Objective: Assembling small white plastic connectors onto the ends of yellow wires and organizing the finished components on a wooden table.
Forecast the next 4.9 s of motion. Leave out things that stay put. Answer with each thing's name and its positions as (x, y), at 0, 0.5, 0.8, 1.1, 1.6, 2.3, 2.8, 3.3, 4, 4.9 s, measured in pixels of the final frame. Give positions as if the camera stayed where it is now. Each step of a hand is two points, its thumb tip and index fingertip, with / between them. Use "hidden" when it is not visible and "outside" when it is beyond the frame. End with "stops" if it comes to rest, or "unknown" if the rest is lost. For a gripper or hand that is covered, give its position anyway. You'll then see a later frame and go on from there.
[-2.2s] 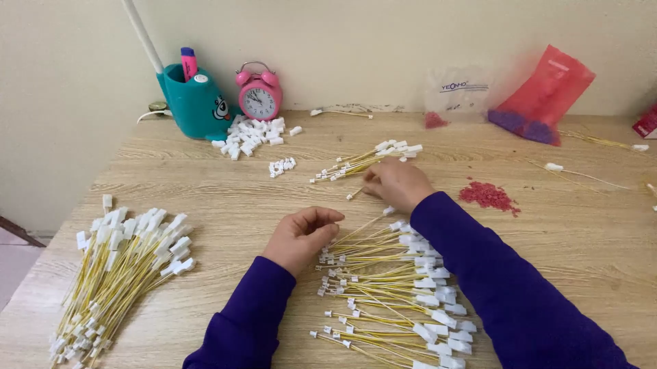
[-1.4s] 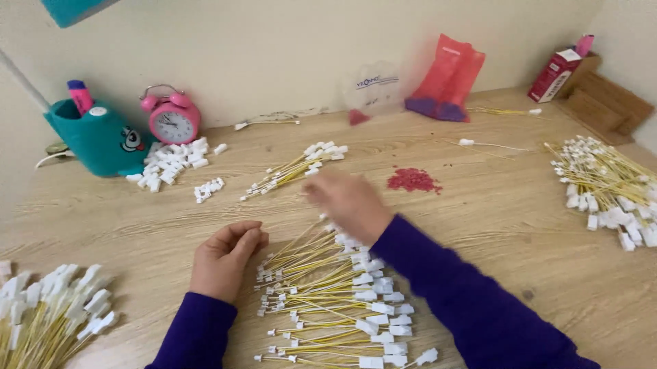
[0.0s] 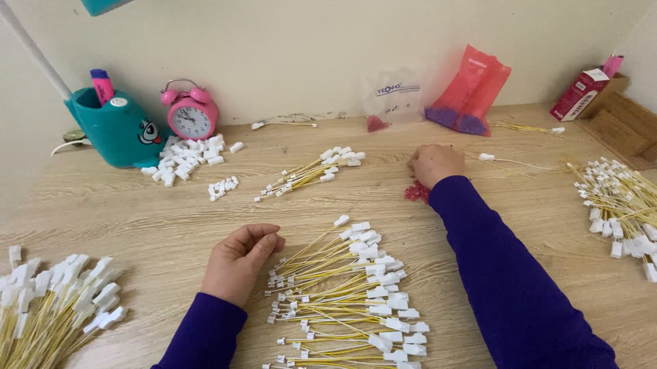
left hand: (274, 239)/(276, 231) (281, 238)/(283, 227) (278, 233)/(279, 224) (277, 231)/(278, 221) (277, 233)/(271, 218) (272, 233)/(267, 219) (268, 234)/(263, 219) (272, 235)/(266, 218) (282, 246)/(288, 233) (282, 245)/(287, 226)
right hand: (412, 163)/(414, 168) (329, 177)/(328, 170) (287, 228)/(285, 229) (287, 228)/(287, 227) (281, 230)/(278, 226) (276, 231)/(277, 228) (274, 232)/(272, 233) (286, 236)/(279, 235) (314, 216)/(312, 224) (322, 167)/(322, 166)

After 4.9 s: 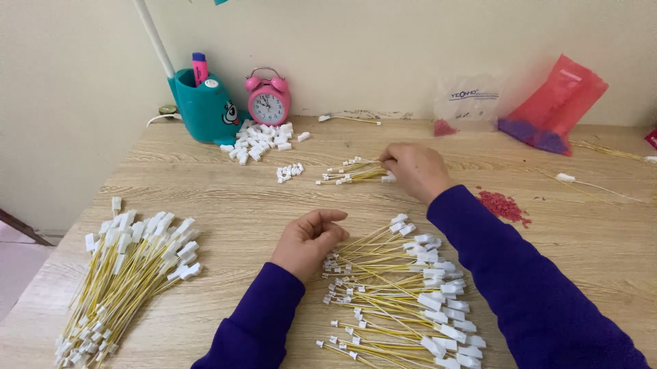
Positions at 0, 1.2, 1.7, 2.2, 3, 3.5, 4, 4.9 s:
yellow wire with white connectors: (372, 170) (377, 177) (377, 171) (362, 214) (351, 205) (356, 200) (354, 201) (356, 211)
left hand: (342, 233)/(348, 216) (335, 223)/(330, 199) (334, 221)/(328, 198) (327, 211)/(329, 204) (316, 197)/(319, 191) (314, 197)/(316, 191) (308, 202)/(311, 196) (312, 207)/(316, 200)
right hand: (386, 164)/(385, 164) (376, 178)/(370, 177) (377, 169)/(370, 172) (349, 208)/(349, 213) (381, 142)/(383, 142) (493, 195)/(492, 186) (496, 187)/(490, 181) (457, 196)/(448, 197)

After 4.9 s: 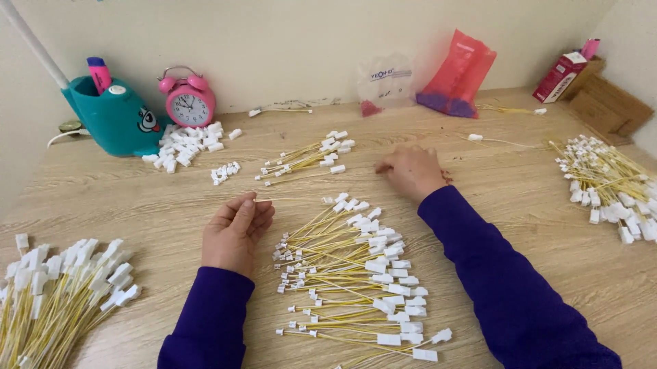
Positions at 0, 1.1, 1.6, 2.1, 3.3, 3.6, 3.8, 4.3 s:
yellow wire with white connectors: (296, 198) (307, 196) (320, 203) (325, 214) stops
left hand: (250, 201)/(254, 195) (262, 201)/(263, 197) (278, 201)/(280, 196) (278, 208)/(283, 208) (270, 206)/(273, 202) (271, 204)/(272, 204) (269, 204)/(271, 202) (267, 201)/(271, 198)
right hand: (387, 167)/(380, 169) (328, 172)/(327, 168) (278, 193)/(273, 190) (278, 204)/(270, 201) (280, 207)/(274, 204) (280, 207)/(275, 205) (281, 208)/(275, 206) (277, 209)/(271, 210)

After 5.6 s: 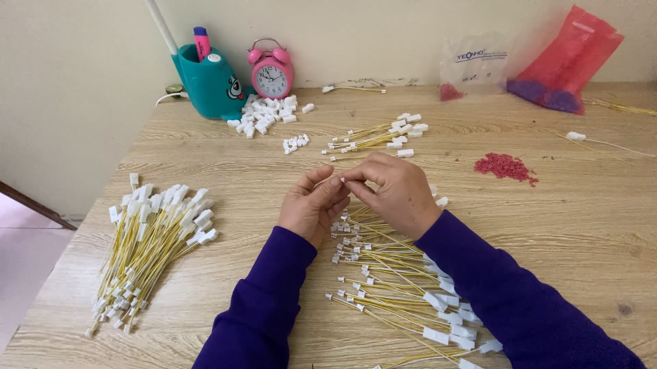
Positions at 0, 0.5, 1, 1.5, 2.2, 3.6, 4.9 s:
yellow wire with white connectors: (386, 189) (385, 186) (388, 189) (378, 202) hidden hidden hidden
yellow wire with white connectors: (368, 156) (368, 156) (368, 156) (367, 154) (373, 181) (365, 175) (383, 189)
right hand: (347, 180)/(342, 178) (347, 183)/(342, 178) (352, 184)/(349, 181) (375, 158)/(377, 151) (369, 182)/(381, 179) (372, 171)/(365, 162) (346, 185)/(343, 178)

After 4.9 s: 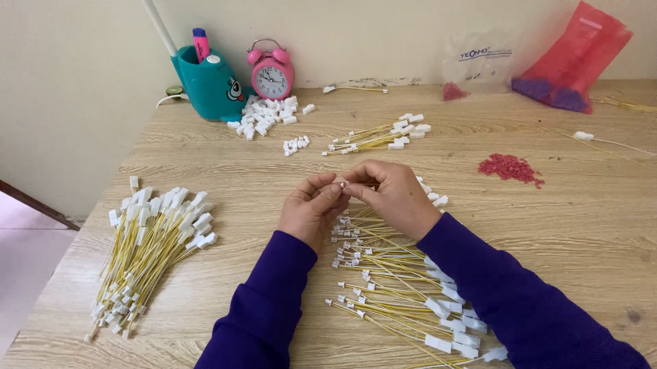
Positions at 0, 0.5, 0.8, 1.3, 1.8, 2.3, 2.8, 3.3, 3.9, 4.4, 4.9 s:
yellow wire with white connectors: hidden hidden hidden hidden (370, 145) (375, 150) (373, 169) (371, 179) (375, 182) stops
left hand: (338, 187)/(333, 178) (341, 190)/(335, 178) (343, 191)/(336, 174) (349, 198)/(349, 185) (350, 194)/(351, 187) (335, 180)/(333, 171) (338, 187)/(336, 179) (332, 187)/(331, 178) (335, 187)/(334, 180) stops
right hand: (345, 188)/(343, 181) (346, 192)/(345, 187) (354, 192)/(348, 184) (380, 160)/(380, 158) (357, 148)/(359, 146) (364, 148)/(365, 148) (384, 162)/(378, 154) (481, 167)/(467, 170) (478, 178)/(478, 184) (471, 178)/(478, 186) (377, 176)/(375, 164)

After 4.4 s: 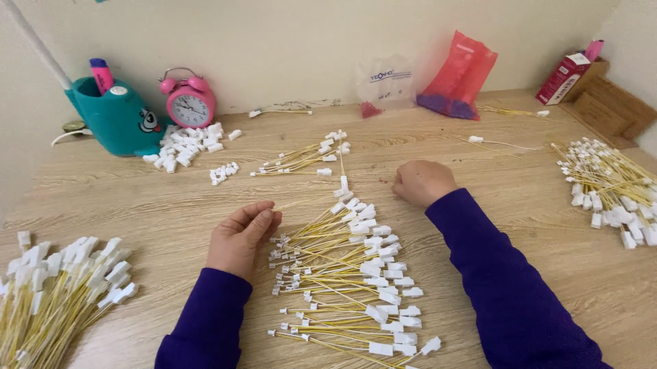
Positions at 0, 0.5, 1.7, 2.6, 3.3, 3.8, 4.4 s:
yellow wire with white connectors: (310, 200) (309, 202) (319, 207) (319, 208) (319, 209) (318, 220) (314, 221)
left hand: (272, 212)/(270, 204) (274, 212)/(274, 202) (274, 210)/(274, 202) (270, 211)/(264, 200) (269, 214)/(263, 199) (276, 218)/(271, 198) (277, 218)/(283, 212)
right hand: (395, 185)/(402, 191) (308, 194)/(305, 183) (279, 208)/(274, 202) (276, 209)/(274, 205) (280, 212)/(275, 206) (294, 199)/(284, 195) (339, 178)/(352, 181)

